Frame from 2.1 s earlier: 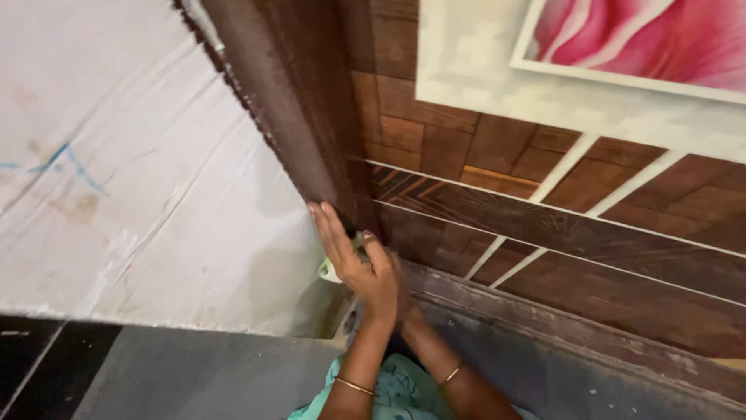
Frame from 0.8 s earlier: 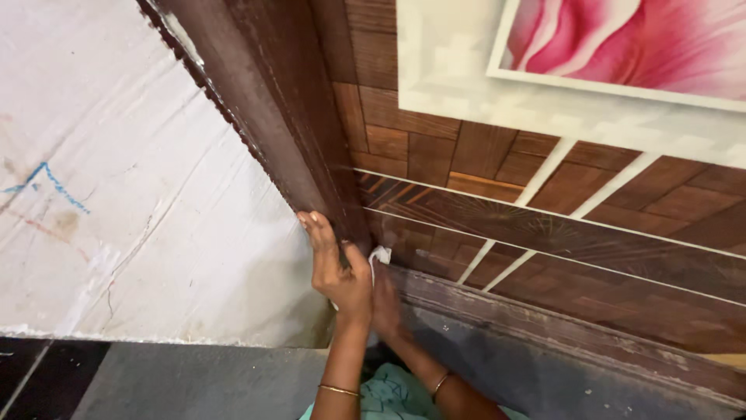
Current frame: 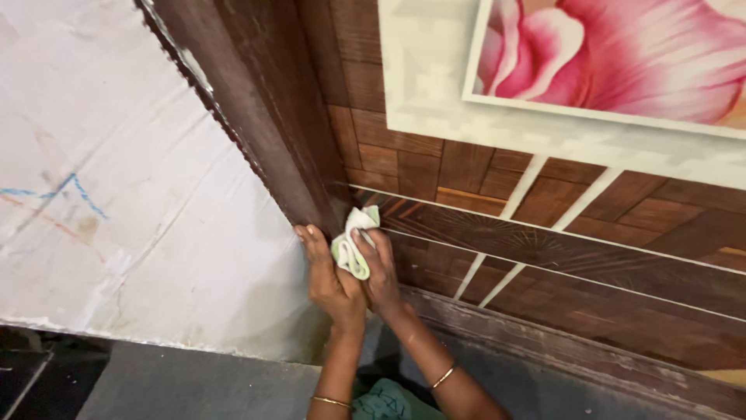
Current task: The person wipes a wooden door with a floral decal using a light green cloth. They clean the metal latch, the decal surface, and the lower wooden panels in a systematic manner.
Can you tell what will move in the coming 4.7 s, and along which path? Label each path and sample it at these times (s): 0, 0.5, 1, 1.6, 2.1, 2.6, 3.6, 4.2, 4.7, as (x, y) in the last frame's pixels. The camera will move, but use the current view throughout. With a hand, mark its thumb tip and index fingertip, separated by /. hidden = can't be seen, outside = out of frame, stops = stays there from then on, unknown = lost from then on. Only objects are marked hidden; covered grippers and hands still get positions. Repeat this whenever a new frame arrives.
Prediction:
light green and white cloth: (353, 241) (367, 270) (357, 220) (329, 239) (304, 237) (445, 200) (502, 219) (449, 225) (498, 237)
left hand: (332, 262)/(311, 227) (327, 258)/(305, 229) (332, 256)/(309, 224) (342, 251)/(314, 234) (342, 256)/(309, 238) (335, 262)/(284, 240) (346, 258)/(290, 242) (437, 278)/(420, 232) (490, 291)/(474, 242)
right hand: (342, 264)/(352, 230) (369, 278)/(370, 260) (349, 232)/(356, 206) (322, 254)/(342, 224) (309, 260)/(304, 222) (416, 209)/(450, 201) (502, 213)/(540, 215) (441, 241)/(455, 229) (465, 270)/(485, 242)

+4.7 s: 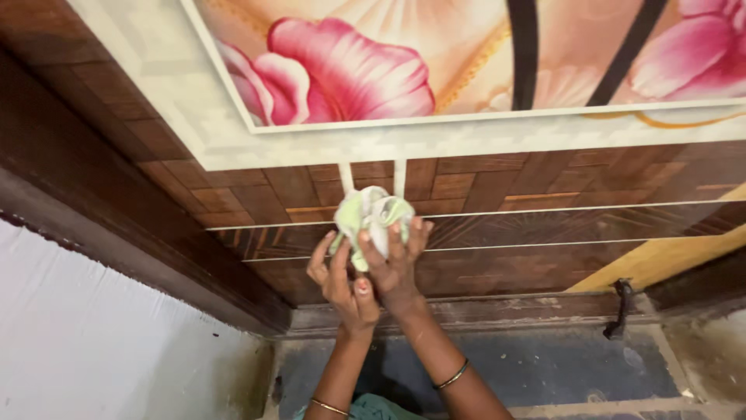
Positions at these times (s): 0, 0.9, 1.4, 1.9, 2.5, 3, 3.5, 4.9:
light green and white cloth: (373, 222) (451, 200) (507, 186) (557, 161) (437, 197) (480, 197) (426, 259) (291, 163)
left hand: (364, 280)/(347, 235) (399, 264)/(369, 232) (402, 264)/(372, 236) (396, 273)/(378, 235) (391, 273)/(373, 236) (390, 272)/(374, 234) (389, 277)/(372, 234) (304, 306)/(289, 256)
right hand: (353, 262)/(360, 231) (398, 214)/(403, 198) (470, 203)/(475, 202) (506, 177)/(512, 165) (403, 219)/(408, 218) (440, 208)/(435, 209) (401, 278)/(390, 275) (241, 179)/(227, 173)

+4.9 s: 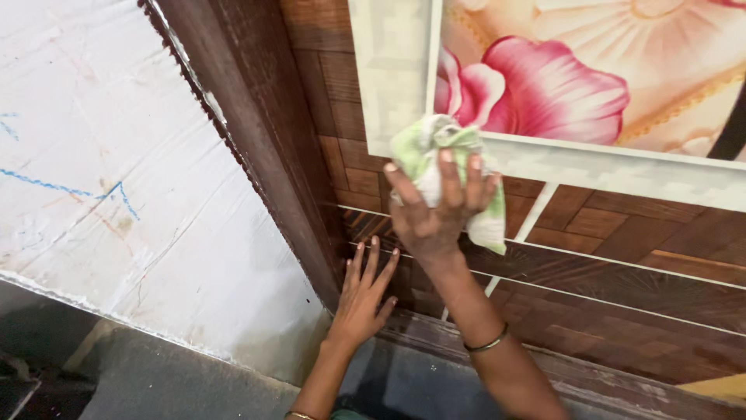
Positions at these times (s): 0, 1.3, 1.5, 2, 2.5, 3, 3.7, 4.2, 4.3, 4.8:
light green and white cloth: (445, 169) (306, 218) (326, 244) (411, 268) (631, 248) (612, 248) (706, 250) (656, 145) (630, 183) (669, 261)
left hand: (393, 299)/(396, 251) (304, 288)/(276, 267) (328, 279)/(299, 267) (406, 278)/(381, 265) (476, 292)/(469, 269) (525, 300)/(493, 256) (481, 322)/(477, 278) (507, 321)/(481, 278) (508, 323)/(485, 279) (506, 322)/(492, 275)
right hand: (397, 173)/(396, 164) (309, 244)/(287, 230) (323, 276)/(314, 257) (415, 293)/(415, 284) (626, 255)/(628, 249) (602, 275)/(616, 253) (677, 274)/(720, 249) (614, 180)/(653, 147) (606, 204)/(634, 178) (644, 280)/(666, 266)

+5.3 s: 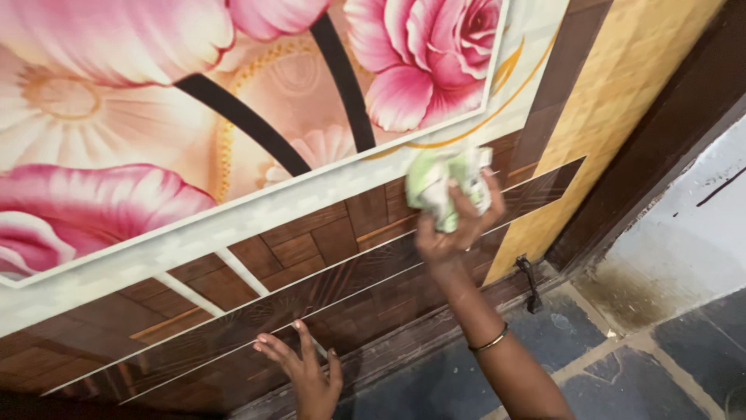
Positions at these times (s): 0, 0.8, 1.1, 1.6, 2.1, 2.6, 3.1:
light green and white cloth: (448, 182) (501, 183) (500, 152) (530, 182) (417, 222) (565, 143) (638, 101)
left hand: (332, 349)/(299, 322) (332, 344)/(303, 319) (331, 343)/(295, 323) (335, 339)/(297, 322) (382, 315)/(361, 289) (483, 220)/(530, 173) (504, 160)/(557, 104)
right hand: (435, 200)/(455, 181) (484, 201)/(510, 185) (489, 179)/(507, 152) (509, 199)/(540, 185) (412, 244)/(419, 225) (532, 163)/(575, 144) (602, 117)/(655, 94)

